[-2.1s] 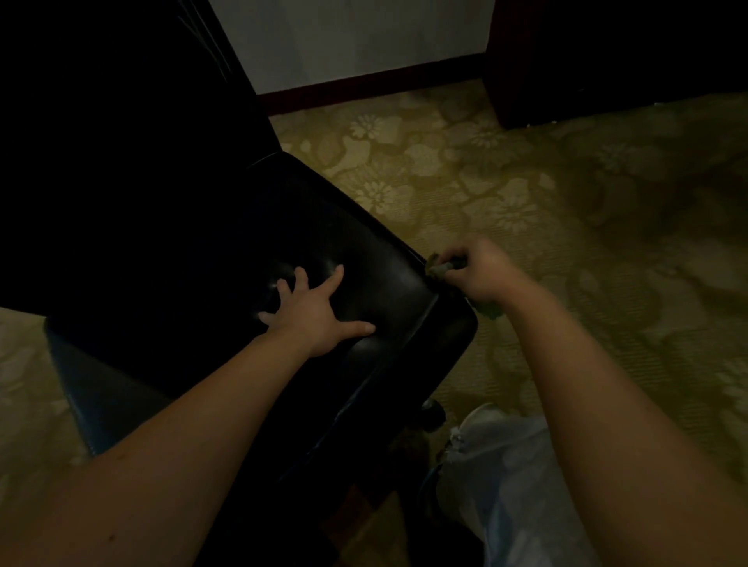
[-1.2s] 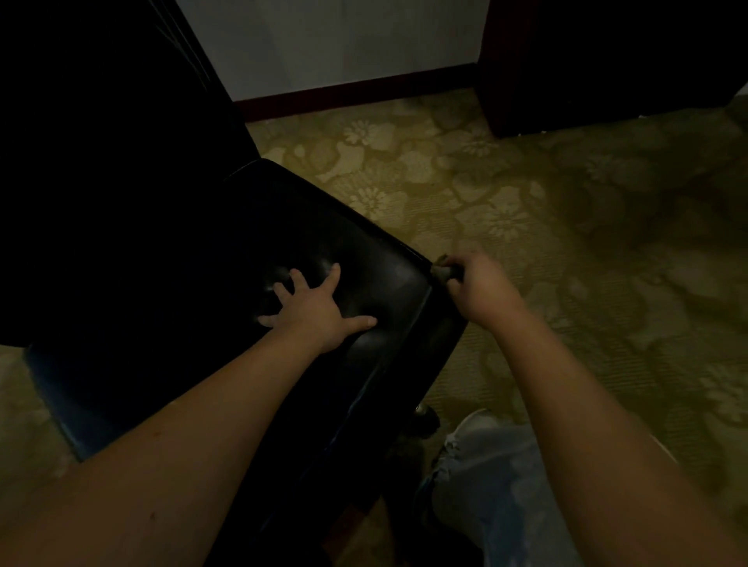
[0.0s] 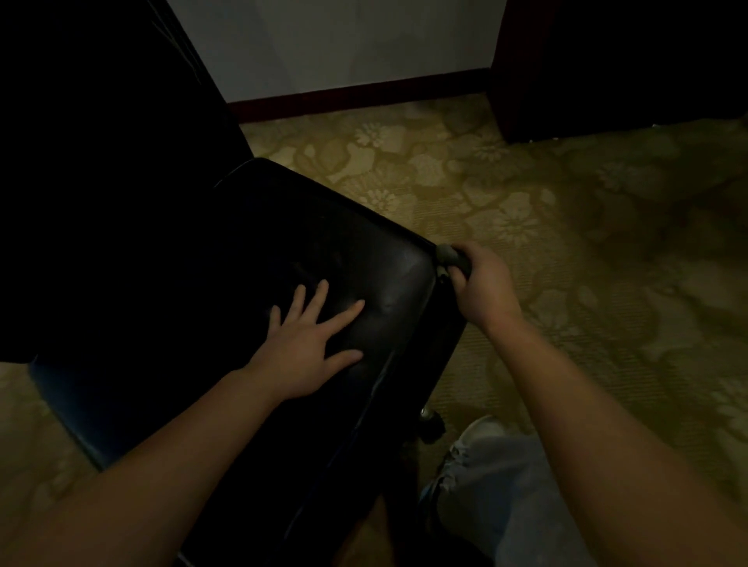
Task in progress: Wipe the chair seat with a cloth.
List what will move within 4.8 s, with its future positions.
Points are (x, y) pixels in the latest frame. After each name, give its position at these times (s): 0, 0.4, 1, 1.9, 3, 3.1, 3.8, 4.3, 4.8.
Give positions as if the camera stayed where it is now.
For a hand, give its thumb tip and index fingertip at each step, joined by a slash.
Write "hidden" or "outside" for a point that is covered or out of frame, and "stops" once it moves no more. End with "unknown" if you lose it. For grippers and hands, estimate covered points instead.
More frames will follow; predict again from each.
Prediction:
small olive-green cloth: (451, 260) (445, 261) (428, 249) (426, 253) (406, 263) (409, 255) (404, 252) (405, 257) (398, 253)
black leather swivel chair: (234, 310) (232, 313) (227, 312) (229, 310) (222, 313) (221, 312) (217, 315) (215, 316) (208, 319)
left hand: (361, 352)/(361, 297) (364, 347)/(363, 293) (368, 333)/(364, 280) (369, 335)/(364, 282) (369, 333)/(363, 281) (369, 334)/(363, 281) (371, 327)/(363, 275) (372, 322)/(362, 272) (371, 306)/(358, 260)
right hand: (451, 269)/(448, 248) (448, 274)/(445, 251) (434, 267)/(428, 243) (429, 266)/(426, 242) (413, 280)/(404, 258) (420, 272)/(409, 249) (419, 269)/(405, 248) (418, 276)/(405, 251) (414, 273)/(400, 250)

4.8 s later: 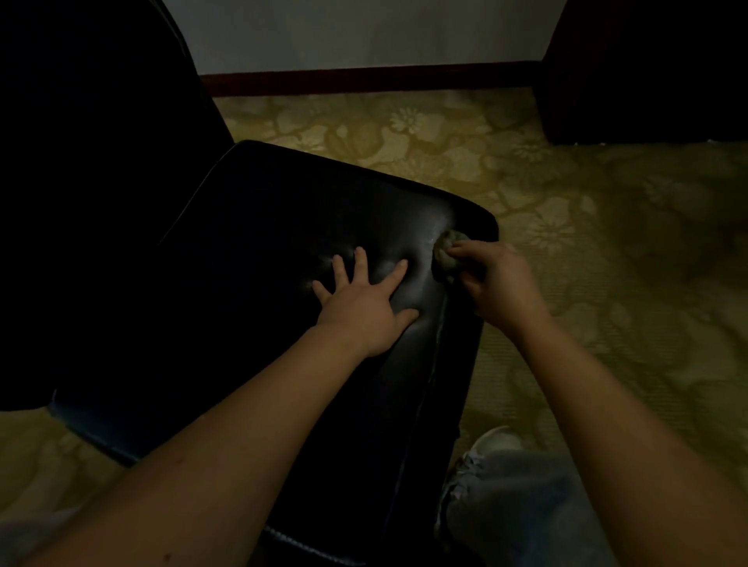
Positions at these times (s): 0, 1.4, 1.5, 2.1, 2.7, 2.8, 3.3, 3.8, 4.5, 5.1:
small olive-green cloth: (450, 254) (446, 264) (448, 266) (443, 266) (446, 258) (447, 255) (447, 254) (439, 257) (441, 275) (448, 279)
left hand: (417, 308)/(405, 257) (397, 333)/(400, 290) (397, 335)/(400, 292) (402, 334)/(401, 291) (404, 322)/(400, 281) (403, 319)/(400, 278) (406, 314)/(401, 273) (406, 319)/(400, 276) (405, 317)/(400, 275) (394, 362)/(391, 312)
right hand: (465, 277)/(453, 251) (458, 281)/(446, 258) (459, 281)/(446, 259) (450, 284)/(441, 258) (449, 274)/(444, 246) (448, 274)/(443, 245) (443, 270)/(444, 242) (442, 270)/(445, 250) (446, 286)/(440, 271) (454, 292)/(444, 272)

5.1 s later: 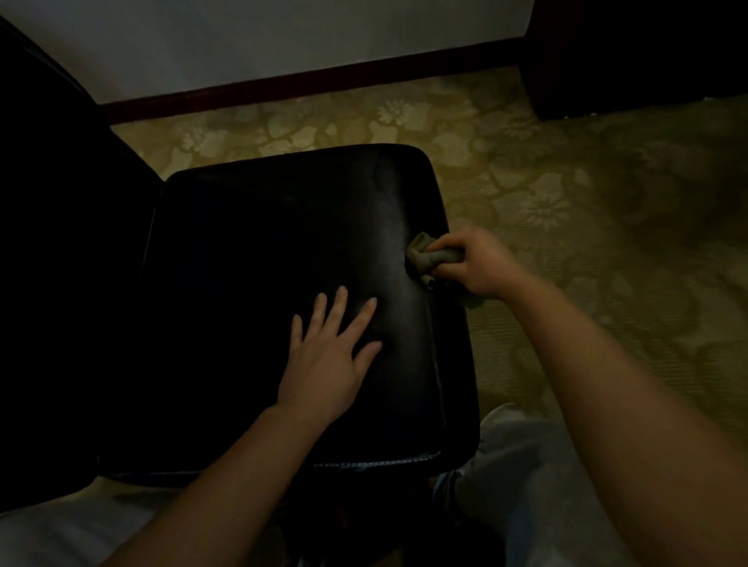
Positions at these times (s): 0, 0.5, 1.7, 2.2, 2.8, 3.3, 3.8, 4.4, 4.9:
small olive-green cloth: (427, 258) (426, 265) (422, 279) (422, 283) (426, 280) (428, 290) (426, 293) (424, 308) (425, 312)
black leather swivel chair: (241, 298) (235, 304) (213, 307) (221, 308) stops
left hand: (377, 340)/(371, 293) (378, 337)/(372, 291) (381, 326)/(372, 283) (381, 326)/(374, 284) (380, 325)/(374, 284) (380, 333)/(374, 289) (386, 343)/(375, 293) (393, 364)/(375, 294) (392, 365)/(374, 296)
right hand: (433, 270)/(422, 252) (433, 278)/(425, 261) (433, 295)/(422, 272) (433, 298)/(424, 274) (434, 295)/(427, 271) (435, 307)/(429, 282) (432, 311)/(426, 285) (436, 326)/(425, 303) (432, 332)/(429, 313)

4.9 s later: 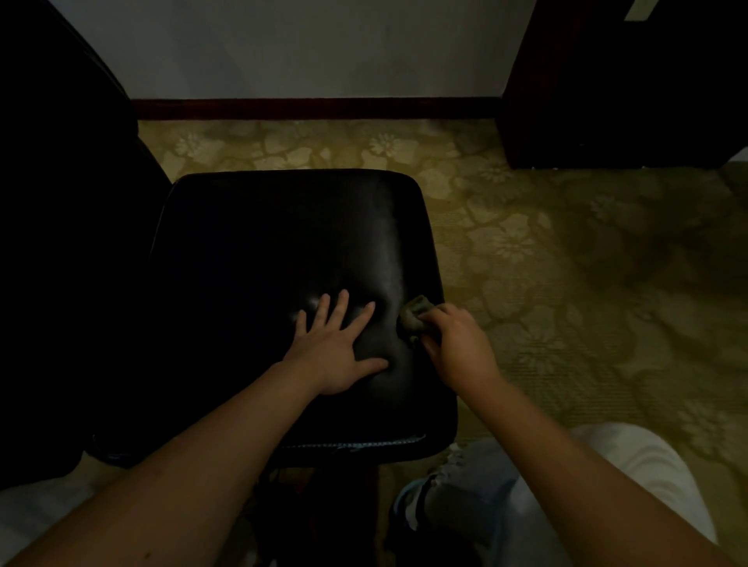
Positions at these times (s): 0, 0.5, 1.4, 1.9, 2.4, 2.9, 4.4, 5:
small olive-green cloth: (416, 317) (415, 326) (416, 324) (419, 329) (419, 323) (422, 328) (424, 345) (426, 363)
left hand: (386, 361)/(372, 300) (387, 360)/(372, 299) (386, 367)/(377, 312) (385, 372)/(378, 321) (391, 365)/(381, 315) stops
right hand: (421, 334)/(419, 319) (418, 343)/(416, 325) (419, 340)/(415, 320) (423, 343)/(417, 324) (422, 335)/(418, 317) (426, 339)/(419, 319) (428, 358)/(422, 341) (431, 376)/(427, 362)

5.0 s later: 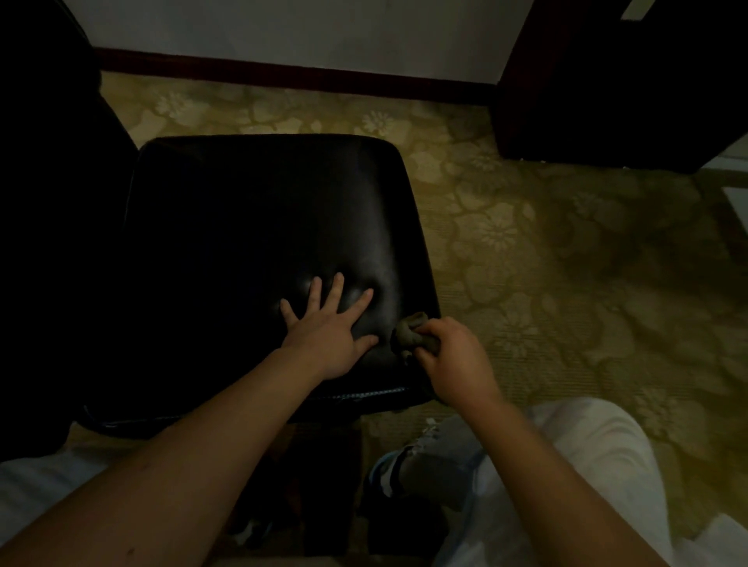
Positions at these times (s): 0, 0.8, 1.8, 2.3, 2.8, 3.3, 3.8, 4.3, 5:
small olive-green cloth: (411, 334) (410, 324) (414, 334) (414, 350) (410, 353) (407, 374) (399, 381) (392, 380) (392, 375)
left hand: (378, 334)/(372, 286) (379, 332)/(371, 285) (370, 344)/(367, 294) (363, 348)/(362, 300) (355, 361)/(356, 313) (354, 361)/(355, 314) (355, 361)/(355, 313) (329, 362)/(309, 302) (298, 364)/(272, 304)
right hand: (416, 347)/(413, 334) (412, 334)/(408, 315) (418, 345)/(413, 324) (418, 366)/(411, 346) (416, 368)/(410, 349) (416, 396)/(408, 374) (407, 400)/(399, 383) (403, 402)/(394, 383) (396, 395)/(388, 377)

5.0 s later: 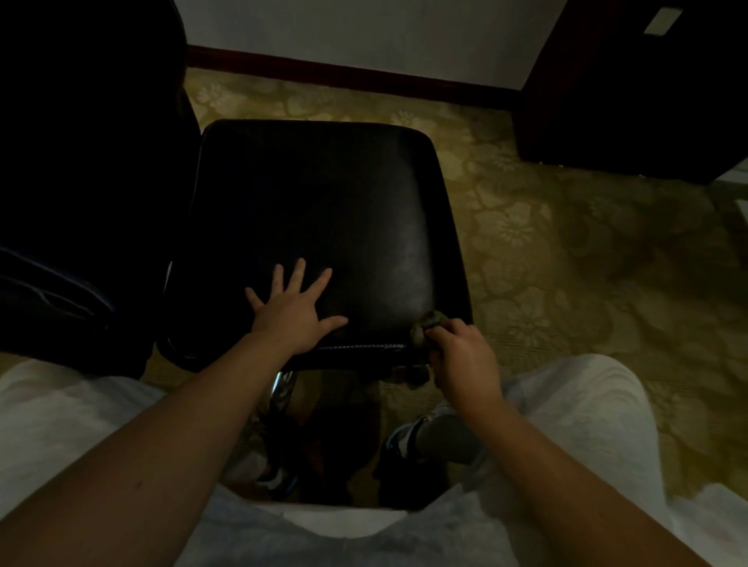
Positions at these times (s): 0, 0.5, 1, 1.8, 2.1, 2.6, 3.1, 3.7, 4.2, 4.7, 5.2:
small olive-green cloth: (428, 331) (418, 331) (409, 331) (382, 335) (389, 334) (383, 337) (377, 337) (358, 337) (353, 337) (345, 337) (334, 341)
left hand: (347, 316)/(326, 264) (350, 314)/(328, 265) (313, 311)/(287, 261) (313, 314)/(285, 263) (314, 315)/(285, 264) (315, 315)/(286, 264) (315, 315)/(286, 265) (313, 314)/(285, 264) (307, 306)/(285, 265) (296, 298)/(286, 263) (296, 298)/(286, 263)
right hand: (431, 347)/(424, 332) (425, 349)/(418, 335) (415, 345)/(410, 332) (390, 356)/(384, 342) (396, 350)/(392, 340) (390, 352)/(387, 344) (385, 352)/(378, 338) (365, 355)/(357, 343) (361, 358)/(355, 347) (354, 360)/(349, 351) (340, 360)/(334, 349)

